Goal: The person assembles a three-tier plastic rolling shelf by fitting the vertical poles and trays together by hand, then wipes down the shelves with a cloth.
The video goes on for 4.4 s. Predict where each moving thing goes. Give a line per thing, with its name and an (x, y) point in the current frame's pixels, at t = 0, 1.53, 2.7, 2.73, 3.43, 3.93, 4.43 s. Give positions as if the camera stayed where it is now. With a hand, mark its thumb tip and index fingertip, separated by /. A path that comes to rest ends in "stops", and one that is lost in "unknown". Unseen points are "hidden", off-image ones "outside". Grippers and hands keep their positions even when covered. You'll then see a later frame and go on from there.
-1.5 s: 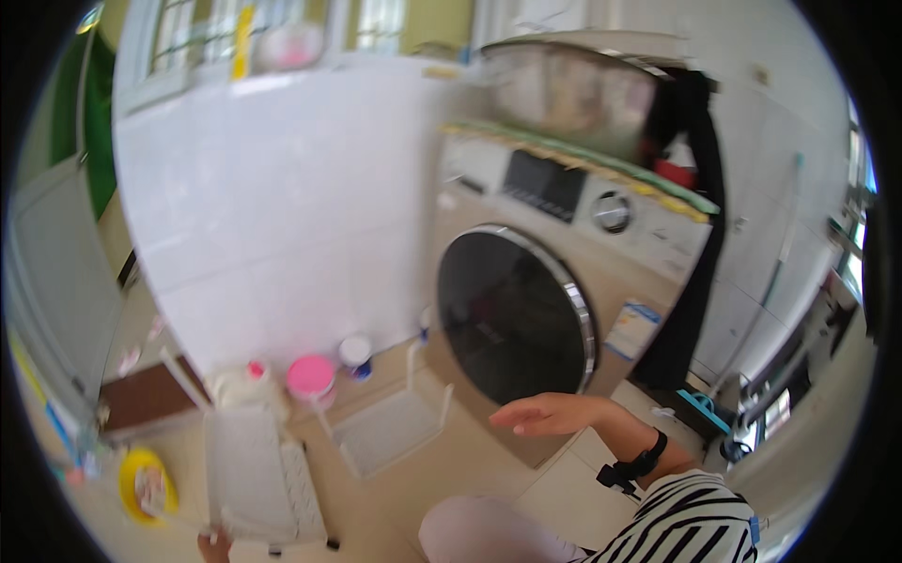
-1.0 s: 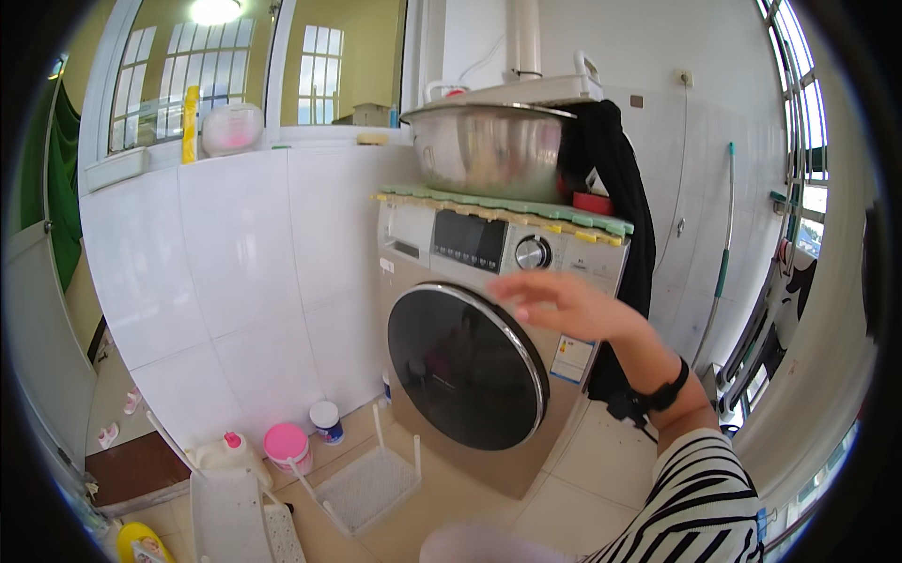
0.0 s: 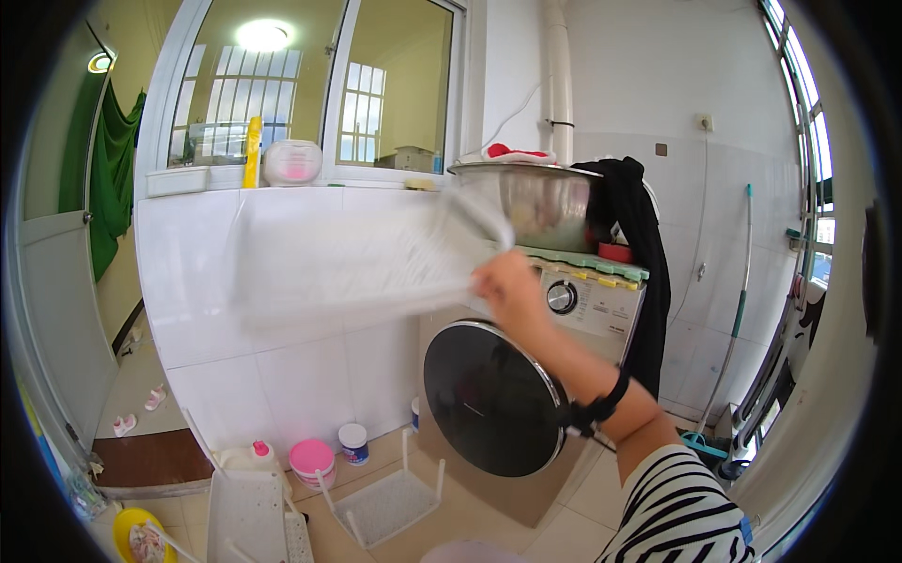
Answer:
white perforated tray with two handles: (366, 267) (433, 556) stops
white perforated tray with four upright poles: (386, 507) (408, 484) (254, 403) (245, 408) (214, 365) (232, 378) (234, 392)
white two-tier cart base with wheels: (254, 521) (269, 545) (265, 539) stops
left hand: outside/(282, 556) outside (170, 548)/(149, 529) (166, 544)/(146, 526) (152, 467)/(137, 452) (156, 461)/(139, 441) (139, 461)/(138, 442)
right hand: (481, 283)/(483, 277) (467, 471)/(468, 462) (362, 336)/(353, 338) (352, 337)/(343, 340) (301, 319)/(295, 318) (303, 322)/(297, 321) (297, 329)/(293, 326)

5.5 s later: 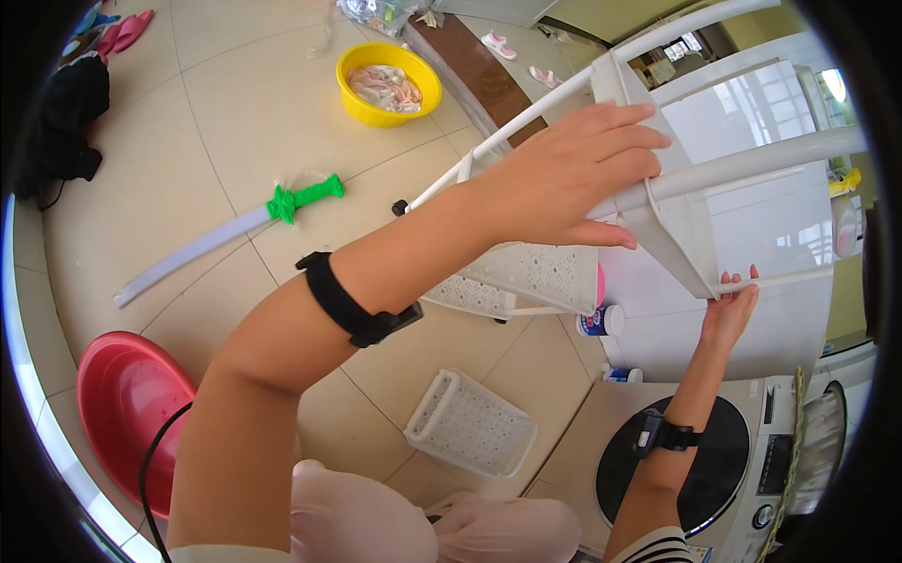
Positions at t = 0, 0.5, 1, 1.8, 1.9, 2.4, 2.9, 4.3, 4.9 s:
white perforated tray with four upright poles: (662, 190) (670, 201) (658, 184) (634, 162) (626, 159) (634, 170) (693, 209) (530, 50) (525, 99)
white two-tier cart base with wheels: (514, 274) (514, 274) (514, 274) (509, 241) (508, 241) (517, 247) (552, 278) (480, 230) (472, 260)
left hand: (634, 229)/(658, 169) (620, 251)/(636, 191) (632, 252)/(651, 197) (579, 115)/(588, 103) (581, 117)/(591, 105) (570, 119)/(578, 110) (651, 241)/(652, 190) (687, 157)/(683, 121) (681, 186)/(676, 162)
right hand: (755, 286)/(752, 269) (746, 293)/(746, 283) (659, 99)/(656, 79) (624, 80)/(618, 86) (620, 83)/(617, 90) (618, 76)/(611, 80) (750, 306)/(758, 303) (594, 170)/(602, 156) (607, 204)/(614, 190)

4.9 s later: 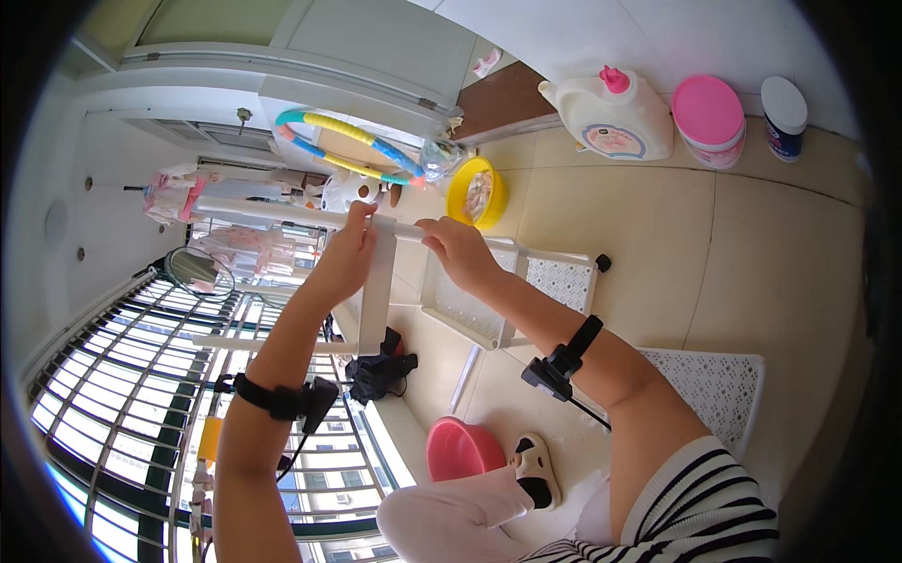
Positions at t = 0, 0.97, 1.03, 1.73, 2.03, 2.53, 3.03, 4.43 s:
white perforated tray with four upright poles: (369, 289) (393, 188) (409, 191) (380, 206) stops
white two-tier cart base with wheels: (500, 293) (523, 241) (528, 243) (543, 261) stops
left hand: (371, 230)/(370, 213) (406, 280)/(391, 221) (424, 348)/(414, 305) (586, 382)/(588, 360) (614, 409)/(627, 390) (529, 532)/(559, 512) (370, 463)/(394, 439) (513, 378)/(517, 356)
right hand: (425, 243)/(420, 230) (487, 156)/(477, 130) (506, 154)/(494, 122) (375, 209)/(323, 154) (592, 456)/(569, 385) unknown

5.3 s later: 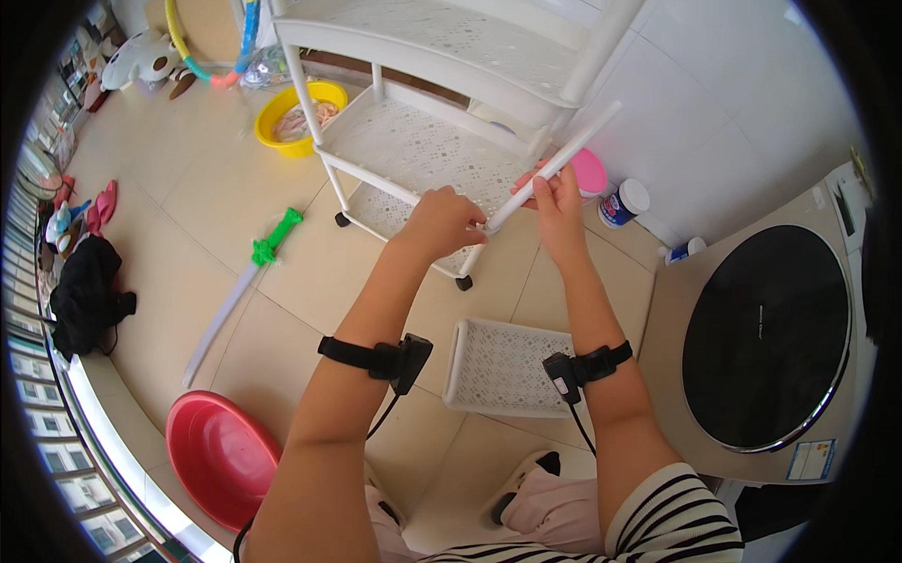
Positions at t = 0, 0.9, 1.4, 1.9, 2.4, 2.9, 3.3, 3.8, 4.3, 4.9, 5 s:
white perforated tray with four upright poles: (437, 42) (437, 42) (479, 30) (479, 41) (524, 34) (527, 35) (503, 20) (451, 45) (513, 63) (546, 62) (546, 62)
white two-tier cart base with wheels: (416, 169) (432, 167) (519, 189) (508, 193) (544, 206) (546, 195) (419, 157) (436, 190) (468, 203) (485, 198) (485, 198)
white plastic pole: (552, 166) (542, 188) (551, 144) (540, 143) (559, 160) (579, 180) (596, 197) (548, 192) (614, 208) (633, 195) (633, 195)
left hand: (477, 237)/(478, 226) (456, 205)/(453, 177) (509, 96)/(520, 84) (476, 119)/(491, 106) (544, 62)/(527, 65) (533, 87)/(513, 95) (574, 116)/(557, 104) (336, 111)/(284, 90) (374, 136)/(359, 109) (331, 197)/(319, 193) (329, 256)/(315, 251)
right hand: (536, 178)/(538, 167) (523, 148)/(536, 130) (496, 153)/(491, 148) (487, 147)/(483, 142) (582, 97)/(581, 89) (542, 94)/(538, 98) (563, 124)/(562, 92) (515, 217)/(524, 190) (592, 217)/(594, 212) (597, 329)/(603, 311) (592, 364)/(598, 356)

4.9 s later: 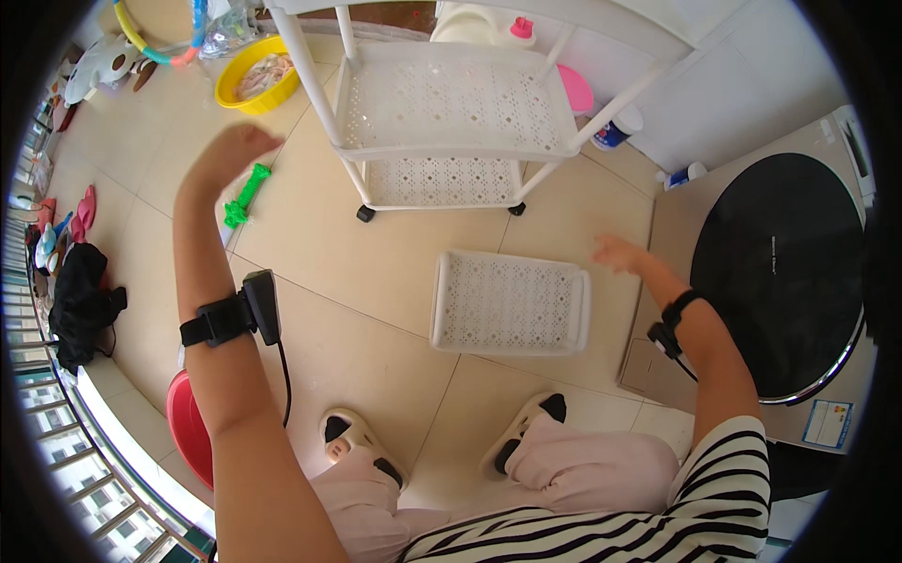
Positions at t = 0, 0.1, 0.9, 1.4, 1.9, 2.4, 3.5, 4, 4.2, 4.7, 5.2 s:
white perforated tray with two handles: (510, 304) (510, 304) (579, 246) (735, 182) outside (714, 46) hidden hidden hidden hidden hidden
left hand: (279, 146)/(270, 146) (292, 209)/(279, 206) (476, 267)/(478, 262) (582, 200)/(573, 84) outside unknown
right hand: (590, 260)/(595, 241) (587, 298)/(594, 289) (656, 329)/(668, 290) (753, 357)/(796, 315) (784, 203)/(802, 145) (785, 233)/(809, 167) unknown

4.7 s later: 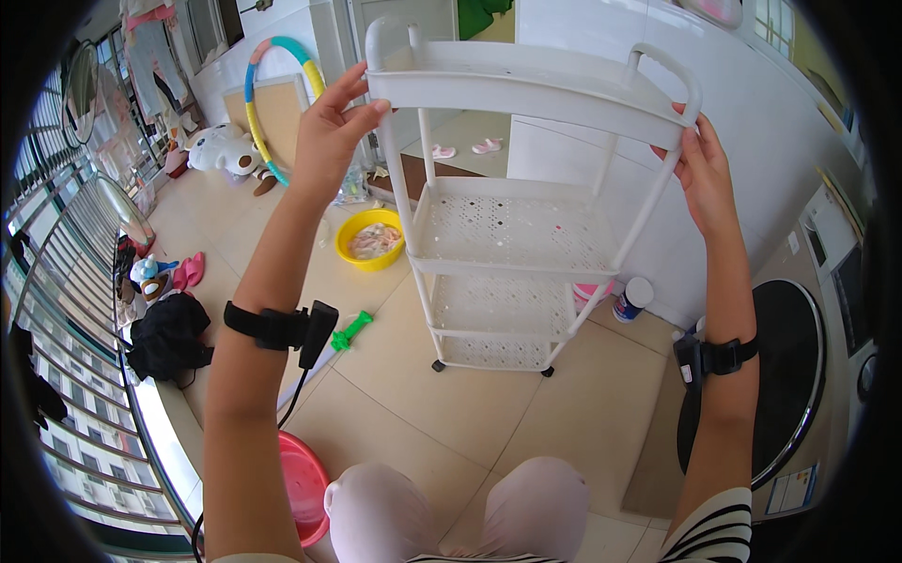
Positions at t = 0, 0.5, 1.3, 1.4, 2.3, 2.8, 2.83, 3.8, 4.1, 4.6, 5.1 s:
white perforated tray with two handles: (528, 84) (531, 89) (530, 92) (537, 92) (554, 116) (645, 116) (649, 115) (603, 146) (631, 135) (550, 150) (534, 139)
white perforated tray with four upright poles: (514, 232) (514, 232) (514, 232) (514, 232) (565, 279) (561, 280) (563, 281) (554, 273) (505, 240) (536, 304) (514, 301)
white two-tier cart base with wheels: (499, 321) (499, 321) (499, 321) (499, 321) (511, 368) (520, 368) (522, 367) (509, 367) (519, 389) (501, 395) (497, 394)
left hand: (382, 105)/(368, 67) (380, 112)/(373, 70) (363, 93)/(371, 92) (374, 107)/(376, 100) (511, 180)/(505, 139) (525, 191)/(525, 157) (526, 192)/(527, 161) (506, 169)/(507, 105) (603, 276)/(626, 171) (391, 225)/(388, 185) (379, 188)/(364, 144)
right hand: (689, 124)/(673, 107) (695, 127)/(677, 112) (694, 129)/(678, 116) (696, 128)/(679, 113) (570, 139)/(531, 80) (553, 136)/(529, 103) (555, 135)/(530, 102) (599, 320)/(634, 278) (694, 263)/(744, 237) (739, 385)/(764, 356) (522, 213)/(484, 167)

